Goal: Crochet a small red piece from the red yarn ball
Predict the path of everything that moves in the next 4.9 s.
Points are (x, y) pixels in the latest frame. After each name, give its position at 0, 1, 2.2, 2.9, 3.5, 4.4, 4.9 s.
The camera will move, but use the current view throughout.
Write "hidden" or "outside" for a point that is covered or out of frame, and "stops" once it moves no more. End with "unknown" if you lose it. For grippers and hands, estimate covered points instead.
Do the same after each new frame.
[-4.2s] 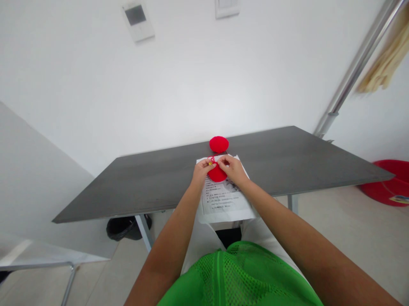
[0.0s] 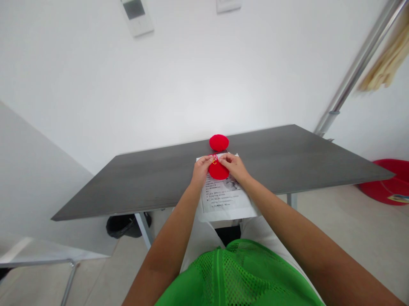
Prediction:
red crocheted circle: (218, 171) (217, 172) (218, 167) (220, 163) (219, 164) (216, 168) (215, 163)
yellow stitch marker: (214, 160) (214, 161) (217, 156) (220, 153) (219, 154) (215, 157) (218, 153)

